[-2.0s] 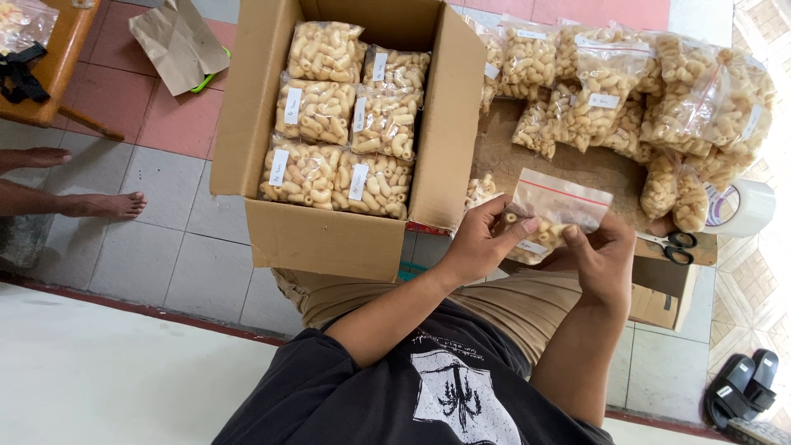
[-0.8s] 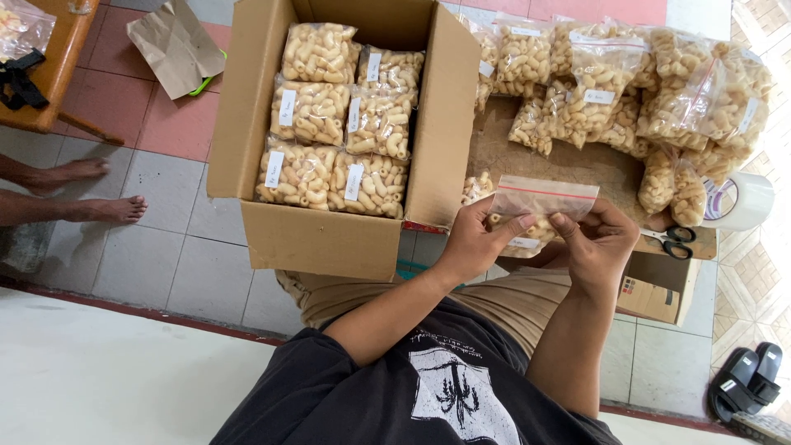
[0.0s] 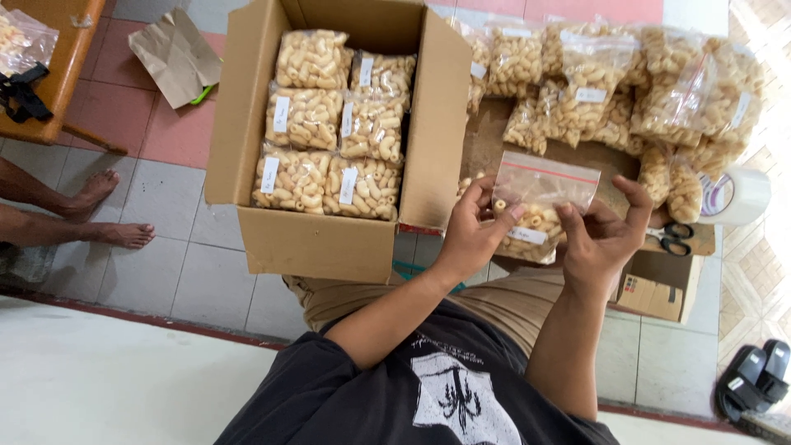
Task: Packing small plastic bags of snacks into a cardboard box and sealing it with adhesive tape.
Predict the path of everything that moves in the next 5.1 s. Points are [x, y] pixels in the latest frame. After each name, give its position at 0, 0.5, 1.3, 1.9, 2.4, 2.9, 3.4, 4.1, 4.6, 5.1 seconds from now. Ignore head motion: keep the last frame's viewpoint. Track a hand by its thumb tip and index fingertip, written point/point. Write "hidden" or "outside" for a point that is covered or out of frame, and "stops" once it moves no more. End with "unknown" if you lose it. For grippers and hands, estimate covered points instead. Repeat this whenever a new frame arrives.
labelled snack bag with red zip: [539, 210] [539, 211] [522, 232] [518, 218] [535, 216] [531, 210] [527, 209] [538, 214] [541, 217] [520, 196]
left hand: [520, 208]/[509, 182] [528, 215]/[511, 184] [514, 216]/[498, 174] [515, 213]/[493, 177] [527, 231]/[506, 192] [523, 221]/[509, 195] [515, 216]/[502, 197] [528, 228]/[513, 206] [535, 226]/[522, 192] [511, 211]/[489, 173]
right hand: [565, 201]/[611, 185] [566, 200]/[583, 201] [528, 223]/[529, 208] [518, 233]/[551, 191] [538, 233]/[588, 185] [540, 219]/[565, 183] [532, 222]/[556, 186] [546, 224]/[570, 191] [554, 229]/[578, 194] [535, 204]/[547, 177]

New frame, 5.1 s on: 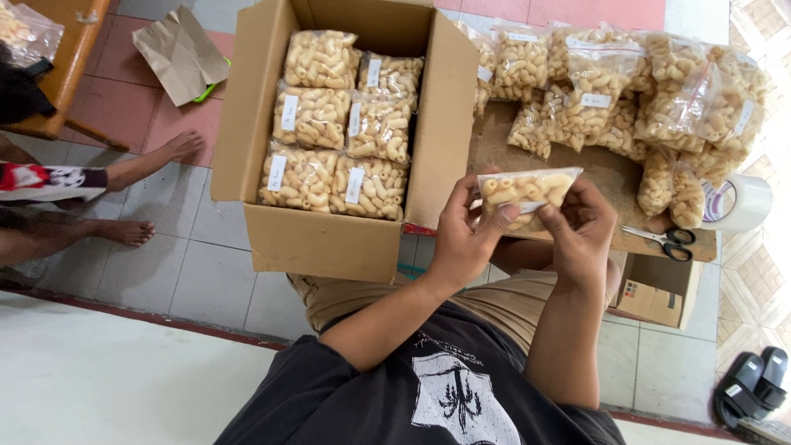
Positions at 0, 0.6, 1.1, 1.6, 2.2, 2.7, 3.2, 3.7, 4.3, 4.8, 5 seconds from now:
labelled snack bag with red zip: [525, 198] [393, 43] [378, 65] [373, 69] [370, 69] [372, 71] [389, 71] stops
small labelled snack bag: [473, 196] [473, 196] [473, 196] [473, 196] [473, 196] [473, 196] [473, 196] [483, 198] [490, 190] [536, 192] [557, 198]
left hand: [520, 212]/[497, 175] [388, 169]/[371, 113] [399, 169]/[367, 119] [397, 170]/[370, 120] [396, 171]/[373, 120] [397, 164]/[373, 120] [514, 216]/[514, 168] [528, 250]/[518, 213] [501, 231]/[535, 202] [513, 234]/[539, 213] [540, 232]/[519, 187]
right hand: [541, 206]/[554, 179] [400, 8]/outside [363, 39]/[361, 19] [357, 72]/[357, 47] [359, 82]/[353, 49] [357, 76]/[353, 42] [533, 88]/[531, 67] [597, 170]/[599, 161] [521, 208]/[524, 189] [538, 203]/[563, 184] [565, 203]/[588, 187]

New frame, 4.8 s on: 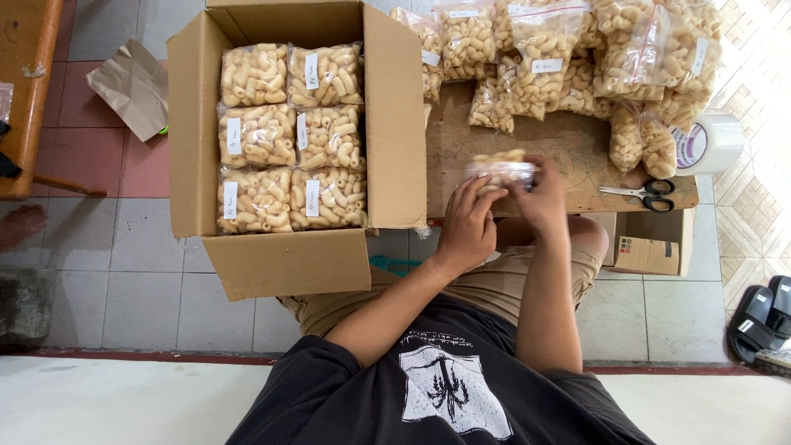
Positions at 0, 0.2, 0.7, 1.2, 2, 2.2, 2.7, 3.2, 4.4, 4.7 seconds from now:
small labelled snack bag: [501, 171] [522, 173] [503, 189] [502, 198] [512, 172] [495, 159] [491, 157] [491, 158] hidden hidden
left hand: [484, 218]/[505, 193] [507, 213]/[480, 171] [492, 192]/[492, 191] [505, 205]/[493, 184] [511, 203]/[453, 160] [512, 224]/[494, 184] [486, 219]/[488, 190] [487, 228]/[496, 200] [309, 298]/[313, 243] [297, 328]/[296, 265]
right hand: [505, 181]/[528, 157] [530, 178]/[552, 156] [514, 184]/[523, 177] [513, 200]/[522, 189] [524, 166]/[543, 146] [530, 162]/[562, 149] [497, 179]/[498, 164] [498, 181]/[497, 168] [332, 49]/[342, 9] outside

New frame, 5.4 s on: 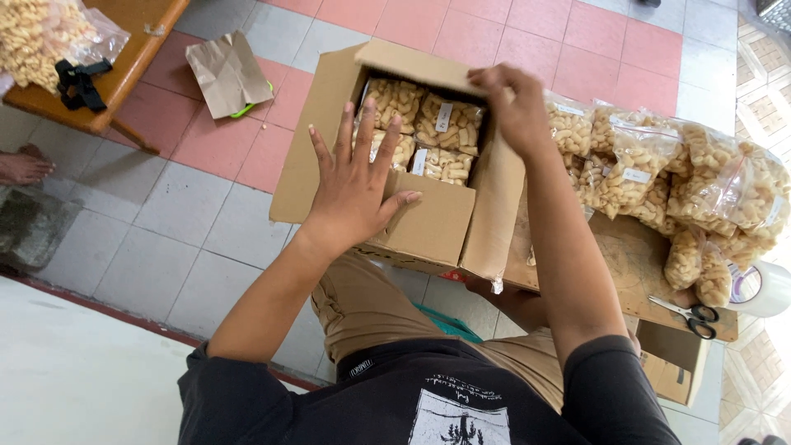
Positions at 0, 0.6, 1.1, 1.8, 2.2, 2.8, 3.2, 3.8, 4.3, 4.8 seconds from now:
cardboard box: [405, 167] [403, 164] [407, 167] [406, 164] [408, 163] [407, 158] [415, 161] [403, 158] [409, 153] [417, 153]
left hand: [421, 194]/[397, 117] [411, 185]/[385, 137] [354, 174]/[305, 121] [258, 146]/[239, 98] [242, 122]/[294, 110] [309, 215]/[302, 195] [344, 199]/[327, 181] [338, 199]/[315, 192] [335, 197]/[332, 182] [338, 236]/[353, 179]
right hand: [484, 71]/[472, 84] [413, 165]/[438, 107] [486, 128]/[509, 89] [586, 117]/[595, 100] [516, 108]/[520, 82] [511, 155]/[532, 95] [538, 163]/[560, 109] [472, 143]/[471, 98] [394, 142]/[413, 126] [441, 119]/[433, 110]

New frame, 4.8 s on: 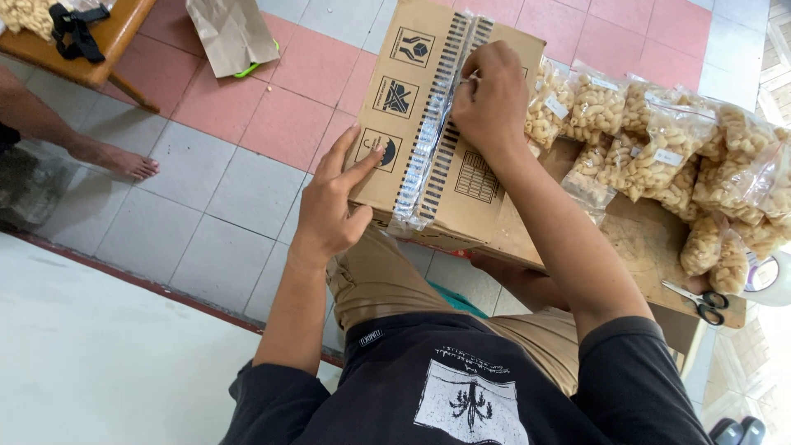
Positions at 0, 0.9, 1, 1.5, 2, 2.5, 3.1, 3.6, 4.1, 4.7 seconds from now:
left hand: [364, 207]/[383, 148] [430, 228]/[383, 155] [430, 228]/[384, 151] [425, 222]/[398, 153] [416, 228]/[393, 153] [403, 224]/[407, 180] [405, 223]/[410, 180] [403, 224]/[409, 181] [405, 230]/[410, 175] [410, 228]/[396, 155]
right hand: [476, 87]/[469, 77] [397, 202]/[399, 204] [400, 196]/[400, 198] [408, 181]/[406, 186] [399, 226]/[403, 225] [422, 246]/[412, 243] [413, 225]/[413, 209] [413, 230]/[412, 211] [420, 207]/[414, 181] [448, 29]/[462, 11]

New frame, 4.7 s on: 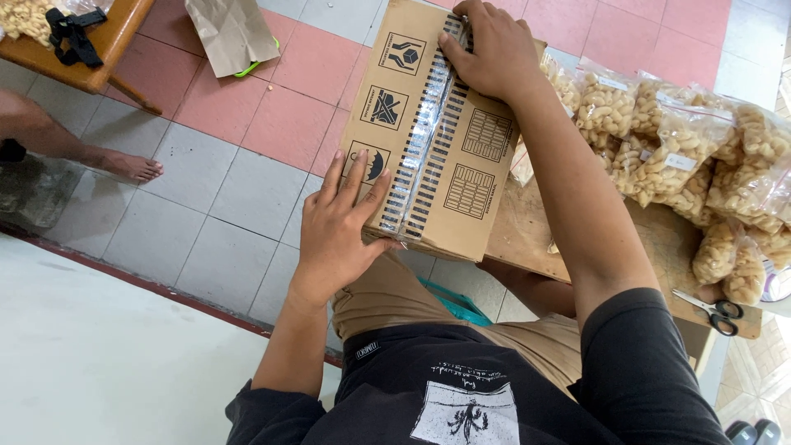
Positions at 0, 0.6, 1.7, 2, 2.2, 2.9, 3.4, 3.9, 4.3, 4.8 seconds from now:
cardboard box: [435, 133] [432, 129] [408, 129] [375, 133] stops
large labelled snack bag: hidden hidden outside outside outside outside outside [755, 191] [725, 183] [726, 183]
large snack bag with red zip: [754, 192] [754, 192] [754, 192] [754, 192] [754, 192] outside [785, 189] hidden hidden hidden
small snack bag: [745, 273] [745, 273] [745, 273] [745, 273] [745, 273] [782, 295] [763, 286] [763, 286] [763, 286] [752, 271]
left hand: [404, 244]/[388, 170] [408, 244]/[412, 179] [500, 214]/[484, 146] [603, 256]/[622, 186] [694, 332]/[729, 288] outside outside [751, 249]/outside [675, 231]/[703, 217] [693, 264]/[713, 233]
right hand: [442, 34]/[458, 13] [442, 37]/[459, 17] [476, 165]/[478, 113] [568, 227]/[587, 184] [680, 268]/[706, 239] outside outside [785, 209]/[780, 196] [714, 224]/[736, 208] [725, 277]/[785, 283]

